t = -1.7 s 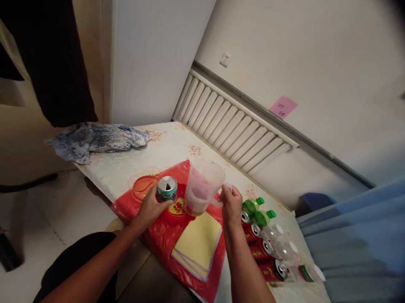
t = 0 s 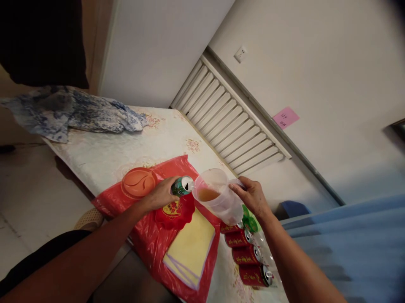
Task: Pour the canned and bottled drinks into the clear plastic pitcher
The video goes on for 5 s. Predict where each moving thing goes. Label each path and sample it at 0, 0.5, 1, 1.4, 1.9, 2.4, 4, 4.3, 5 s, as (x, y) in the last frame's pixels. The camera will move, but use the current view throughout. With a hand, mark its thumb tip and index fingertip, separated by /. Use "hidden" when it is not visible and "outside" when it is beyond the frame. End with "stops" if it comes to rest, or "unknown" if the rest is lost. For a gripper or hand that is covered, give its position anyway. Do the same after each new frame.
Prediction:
teal drink can: (182, 186) (182, 187) (182, 188) (183, 188) (183, 188) (183, 188) (182, 185) (179, 181) (172, 177)
clear plastic pitcher: (218, 195) (216, 194) (216, 195) (217, 195) (218, 195) (218, 195) (215, 196) (203, 194) (192, 193)
left hand: (176, 196)/(184, 179) (176, 197)/(185, 181) (177, 198)/(184, 181) (176, 198)/(184, 182) (177, 198)/(184, 183) (177, 198)/(183, 184) (175, 195)/(182, 180) (175, 191)/(179, 173) (170, 187)/(173, 170)
right hand: (229, 184)/(241, 193) (226, 183)/(239, 191) (225, 183)/(239, 190) (226, 183)/(240, 190) (227, 184)/(240, 190) (228, 184)/(240, 191) (241, 188)/(245, 202) (245, 188)/(240, 202) (221, 202)/(215, 215)

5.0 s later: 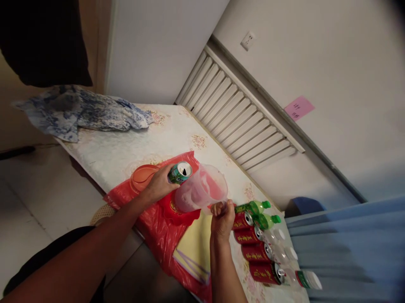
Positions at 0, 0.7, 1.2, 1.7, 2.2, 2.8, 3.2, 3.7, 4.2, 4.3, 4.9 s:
teal drink can: (180, 173) (180, 176) (179, 177) (178, 179) (180, 210) (226, 277) (250, 292) outside (284, 301) (283, 300) (281, 297)
left hand: (178, 184)/(180, 166) (176, 186)/(179, 168) (174, 186)/(179, 168) (176, 190)/(177, 171) (177, 223)/(178, 196) (218, 292)/(221, 254) outside/(233, 261) (212, 240)/(211, 230) (210, 236)/(208, 225) stops
right hand: (230, 198)/(224, 212) (230, 199)/(222, 212) (230, 199)/(222, 213) (230, 199)/(222, 210) (224, 229)/(224, 226) (215, 291)/(221, 254) (238, 298)/(242, 268) outside/(276, 290) (274, 296)/(279, 289) (273, 294)/(278, 287) (273, 293)/(280, 287)

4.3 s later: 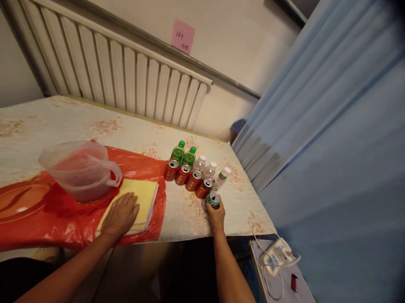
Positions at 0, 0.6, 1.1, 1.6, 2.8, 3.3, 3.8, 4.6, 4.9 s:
left hand: (138, 205)/(137, 198) (137, 205)/(137, 198) (137, 205)/(137, 198) (137, 205)/(138, 198) (130, 209)/(128, 188) (130, 210)/(130, 190) (130, 210)/(131, 190) (131, 208)/(134, 206) (130, 209)/(133, 208)
right hand: (208, 203)/(215, 196) (209, 202)/(217, 194) (209, 204)/(216, 196) (209, 203)/(216, 195) (167, 212)/(173, 188) (167, 213)/(174, 189) (172, 215)/(176, 191) unknown

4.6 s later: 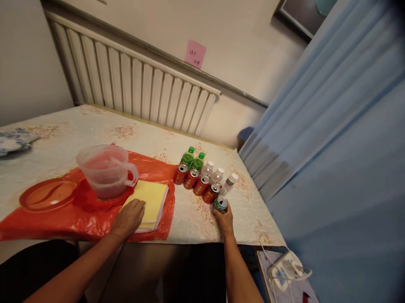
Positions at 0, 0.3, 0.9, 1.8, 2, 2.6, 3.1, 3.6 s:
teal drink can: (216, 207) (215, 207) (154, 163) (112, 148) (105, 146) (92, 146) (89, 147) (79, 146)

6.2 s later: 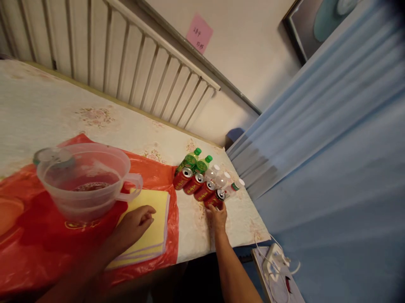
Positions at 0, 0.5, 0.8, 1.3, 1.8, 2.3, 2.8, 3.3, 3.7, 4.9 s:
red can with black top: (215, 199) (214, 201) (205, 198) (159, 163) (134, 156) (132, 155) (128, 153) (124, 152) (124, 154) hidden
left hand: (152, 217)/(154, 214) (150, 218)/(154, 214) (147, 219)/(152, 215) (141, 227)/(149, 221) (142, 227)/(149, 221) (143, 227)/(150, 220) (143, 227)/(150, 221) (142, 228)/(149, 221) (141, 228)/(148, 222) (142, 233)/(150, 224)
right hand: (211, 203)/(217, 198) (208, 204)/(214, 201) (197, 205)/(206, 195) (159, 172)/(160, 152) (144, 154)/(128, 139) (140, 150)/(120, 138) (137, 148)/(108, 136) (131, 147)/(99, 136) (129, 149)/(98, 139) unknown

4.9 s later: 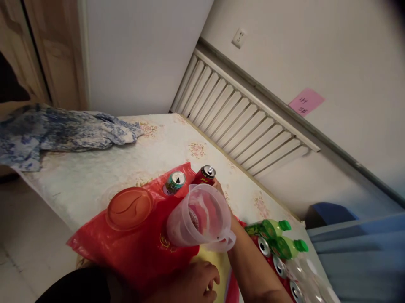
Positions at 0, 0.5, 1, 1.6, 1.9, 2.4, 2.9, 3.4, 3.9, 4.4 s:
red can with silver top: (291, 292) (291, 292) (291, 292) (291, 292) (291, 292) (294, 298) (264, 225) (242, 210) (238, 208) (236, 208)

